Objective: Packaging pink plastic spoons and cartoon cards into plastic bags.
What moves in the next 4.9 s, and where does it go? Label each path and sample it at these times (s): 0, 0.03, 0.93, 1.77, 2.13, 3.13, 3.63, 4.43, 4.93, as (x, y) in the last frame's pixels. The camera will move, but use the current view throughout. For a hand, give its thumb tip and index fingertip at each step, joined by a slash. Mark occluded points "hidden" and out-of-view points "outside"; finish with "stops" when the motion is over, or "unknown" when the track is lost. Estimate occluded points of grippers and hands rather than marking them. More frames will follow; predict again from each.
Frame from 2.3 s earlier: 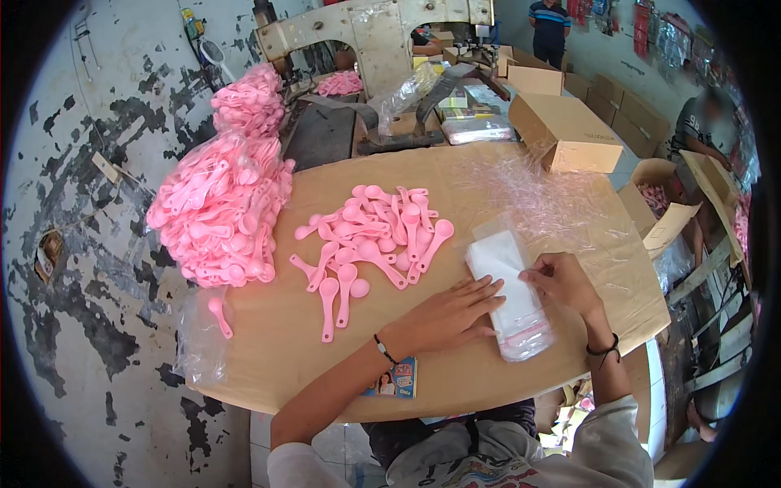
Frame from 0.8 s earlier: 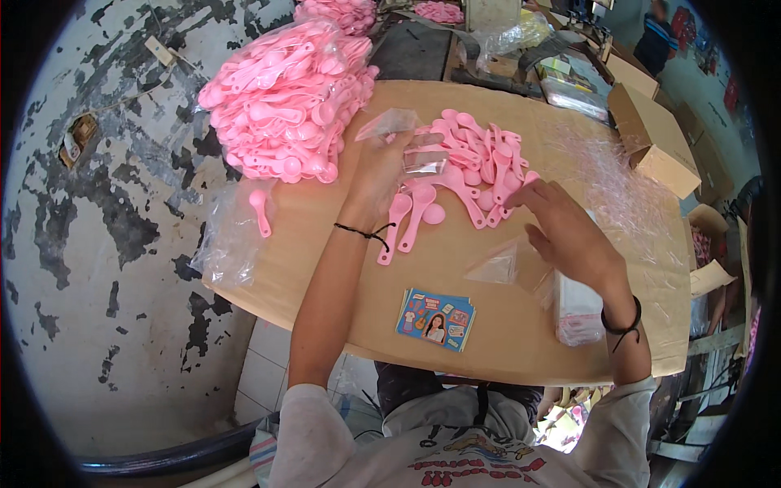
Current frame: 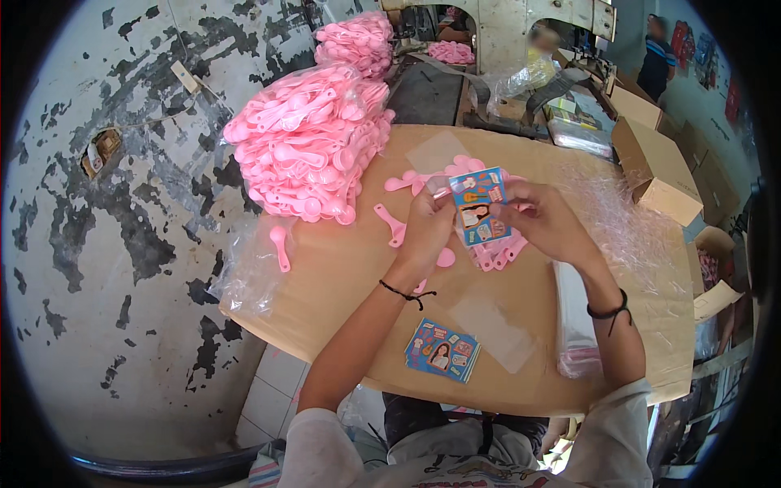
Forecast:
clear plastic bag: (449, 168) (449, 167) (414, 189) (404, 184) (441, 179) (439, 195) (452, 197) (467, 205) (548, 189)
blue cartoon card with yellow back: (480, 206) (480, 206) (496, 199) (496, 198) (484, 214) (416, 193) (425, 194) (441, 207) (521, 195)
pink plastic spoon: hidden hidden hidden hidden hidden hidden hidden (490, 205) (567, 189)
left hand: (459, 185)/(463, 179) (459, 185)/(463, 178) (450, 184)/(456, 178) (449, 181)/(451, 179) (469, 193)/(474, 193) (467, 201)/(458, 168) (473, 208)/(460, 165) (477, 206)/(470, 176) (477, 201)/(467, 173)
right hand: (503, 203)/(503, 201) (499, 207)/(499, 207) (511, 198)/(505, 197) (510, 201)/(504, 194) (501, 215)/(497, 212) (510, 209)/(506, 225) (525, 239)/(525, 225) (534, 190)/(524, 197) (583, 177)/(594, 185)

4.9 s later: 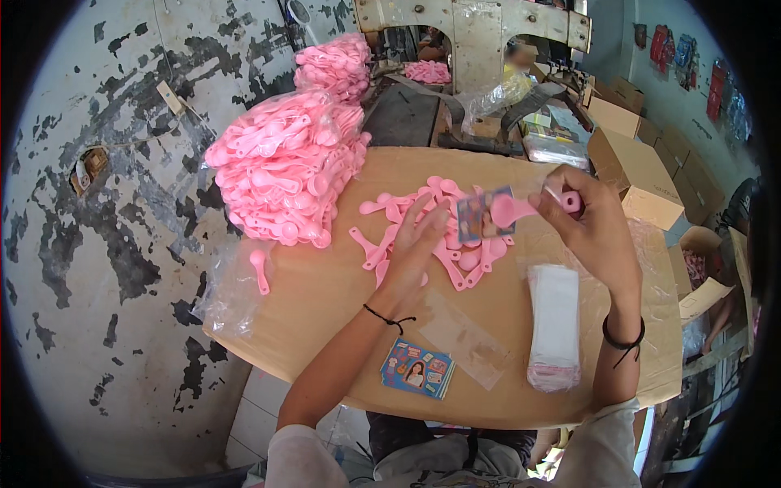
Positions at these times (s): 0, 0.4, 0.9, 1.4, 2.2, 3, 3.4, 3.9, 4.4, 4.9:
clear plastic bag: (512, 207) (486, 248) (471, 265) (461, 269) (464, 274) (457, 261) (465, 252) (460, 276) (463, 279) (533, 313)
blue cartoon card with yellow back: (486, 215) (484, 264) (463, 291) (450, 298) (459, 293) (457, 278) (465, 274) (459, 283) (461, 287) (533, 321)
pink plastic spoon: (532, 206) (477, 236) (475, 256) (476, 255) (476, 254) (461, 240) (467, 236) (470, 243) (465, 246) (538, 276)
left hand: (445, 222)/(438, 195) (503, 287)/(494, 241) (463, 235)/(475, 227) (463, 250)/(467, 226) (456, 233)/(470, 233) (440, 215)/(467, 222) (454, 227)/(466, 216) (445, 246)/(459, 241) (447, 244)/(447, 245) (470, 264)/(469, 227)
right hand: (548, 193)/(559, 200) (494, 218)/(496, 219) (487, 224)/(483, 209) (484, 235)/(479, 218) (584, 206)/(577, 203) (474, 242)/(466, 230) (481, 234)/(468, 222) (498, 246)/(479, 242) (501, 246)/(484, 247) (535, 293)/(541, 276)

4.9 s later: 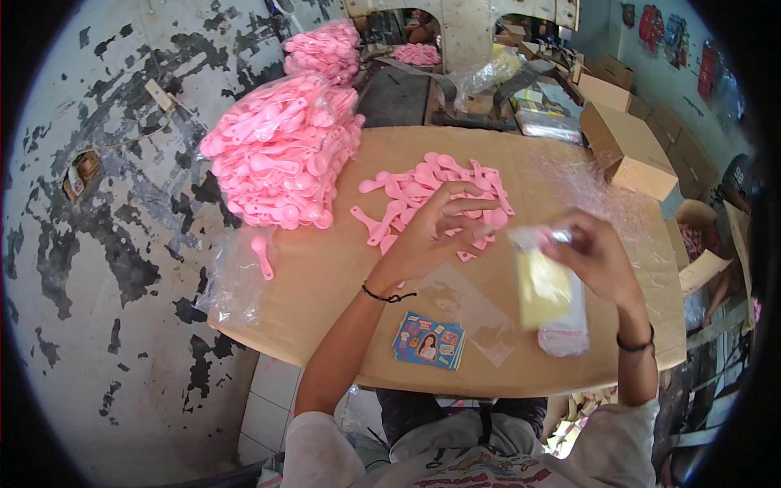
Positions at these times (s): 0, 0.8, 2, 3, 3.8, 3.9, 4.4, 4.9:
clear plastic bag: hidden (566, 293) (591, 210) (385, 178) (373, 182) (377, 181) (394, 183) (406, 178)
blue cartoon card with yellow back: (430, 342) (430, 342) (430, 342) (432, 269) (472, 184) (467, 187) (460, 189) (460, 207)
left hand: (477, 232)/(474, 196) (517, 288)/(531, 265) (536, 342)/(551, 307) (422, 174)/(422, 164) (412, 177)/(408, 171) (414, 175)/(412, 170) (419, 179)/(413, 166) (457, 199)/(461, 193)
right hand: (544, 258)/(547, 241) (678, 389)/(681, 380) (618, 234)/(613, 238) (455, 272)/(459, 267) (480, 190)/(476, 193) (477, 194)/(470, 194) (474, 197)/(470, 198) (467, 212)/(457, 210)

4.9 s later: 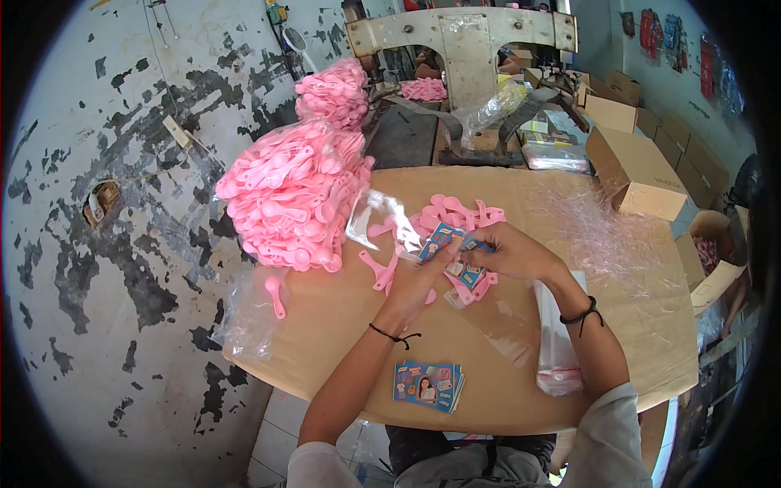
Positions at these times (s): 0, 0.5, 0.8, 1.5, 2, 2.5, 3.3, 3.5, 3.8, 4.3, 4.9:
clear plastic bag: (403, 229) (405, 222) (409, 227) (415, 243) (404, 242) (402, 237) (417, 244) (401, 234) (408, 240) (439, 229) (476, 271)
blue cartoon card with yellow back: (456, 254) (444, 240) (441, 240) (432, 249) (384, 240) (387, 237) (399, 244) (375, 235) (387, 240) (434, 223) (470, 296)
pink plastic spoon: hidden hidden hidden hidden hidden hidden (446, 246) (430, 229) (434, 242) (431, 238) (479, 257)
left hand: (455, 246)/(460, 238) (424, 225)/(448, 215) (402, 218)/(434, 206) (431, 233)/(436, 200) (436, 244)/(425, 206) (436, 244)/(418, 203) (435, 241)/(426, 215) (409, 227)/(397, 208) (431, 237)/(419, 212) (429, 235)/(443, 216) (484, 276)/(495, 263)
right hand: (464, 258)/(456, 256) (457, 239)/(447, 240) (456, 246)/(448, 242) (452, 245)/(446, 245) (458, 260)/(468, 265) (467, 270)/(476, 267) (479, 250)/(470, 247) (481, 247)/(477, 238) (469, 242)/(466, 235) (483, 224)/(476, 217) (491, 221)/(487, 218)

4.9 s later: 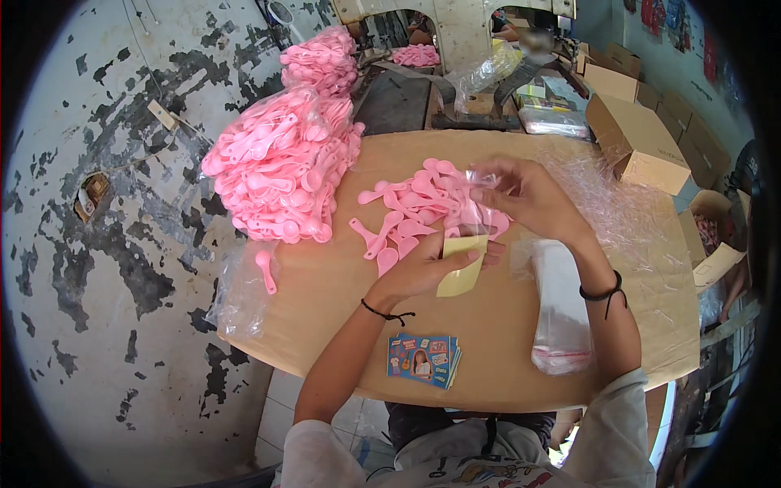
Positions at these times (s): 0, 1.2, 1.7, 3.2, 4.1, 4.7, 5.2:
clear plastic bag: (527, 257) (527, 257) (527, 257) (527, 257) (530, 266) (447, 227) (326, 206)
clear plastic bag: (467, 238) (449, 249) (453, 238) (464, 252) hidden hidden hidden
blue cartoon card with yellow back: (461, 265) (446, 272) (453, 259) (464, 255) hidden hidden hidden
left hand: (476, 243)/(488, 229) (438, 213)/(450, 202) (437, 206)/(457, 205) (443, 229)/(442, 228) (505, 276)/(519, 259) (423, 204)/(426, 179) (377, 172)/(396, 166)
right hand: (482, 185)/(477, 181) (561, 169)/(549, 164) (499, 207)/(492, 195) (496, 216)/(482, 214) (646, 443)/(647, 440) (468, 249)/(469, 216) (430, 324)/(439, 300)

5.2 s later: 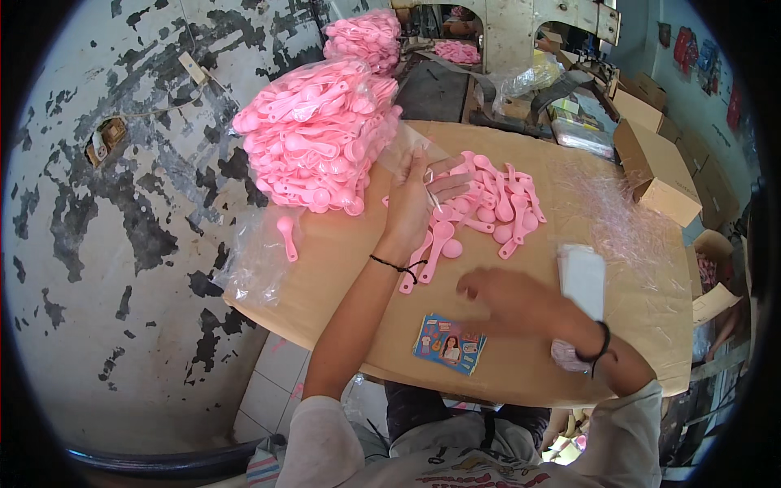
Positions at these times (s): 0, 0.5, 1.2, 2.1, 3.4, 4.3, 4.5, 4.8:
clear plastic bag: (412, 167) (444, 180) (435, 172) (480, 191) (486, 192) (535, 216) (528, 226) (516, 236)
blue cartoon card with yellow back: (448, 343) (454, 313) (514, 194) (496, 195) (463, 192) (533, 245) (523, 253) (507, 259)
pink plastic spoon: hidden hidden hidden hidden (502, 200) (533, 205) (528, 221) (514, 229)
left hand: (434, 151)/(449, 150) (469, 178)/(469, 170) (467, 173)/(460, 169) (491, 188)/(495, 152) (468, 191)/(481, 159) (521, 243)/(526, 230) (511, 220)/(520, 213) (496, 205)/(507, 201)
right hand: (464, 309)/(474, 287) (468, 313)/(478, 303) (519, 202)/(516, 203) (509, 200)/(501, 201) (527, 199)/(522, 201) (547, 166)/(540, 167) (530, 196)/(526, 195) (525, 199)/(524, 182)

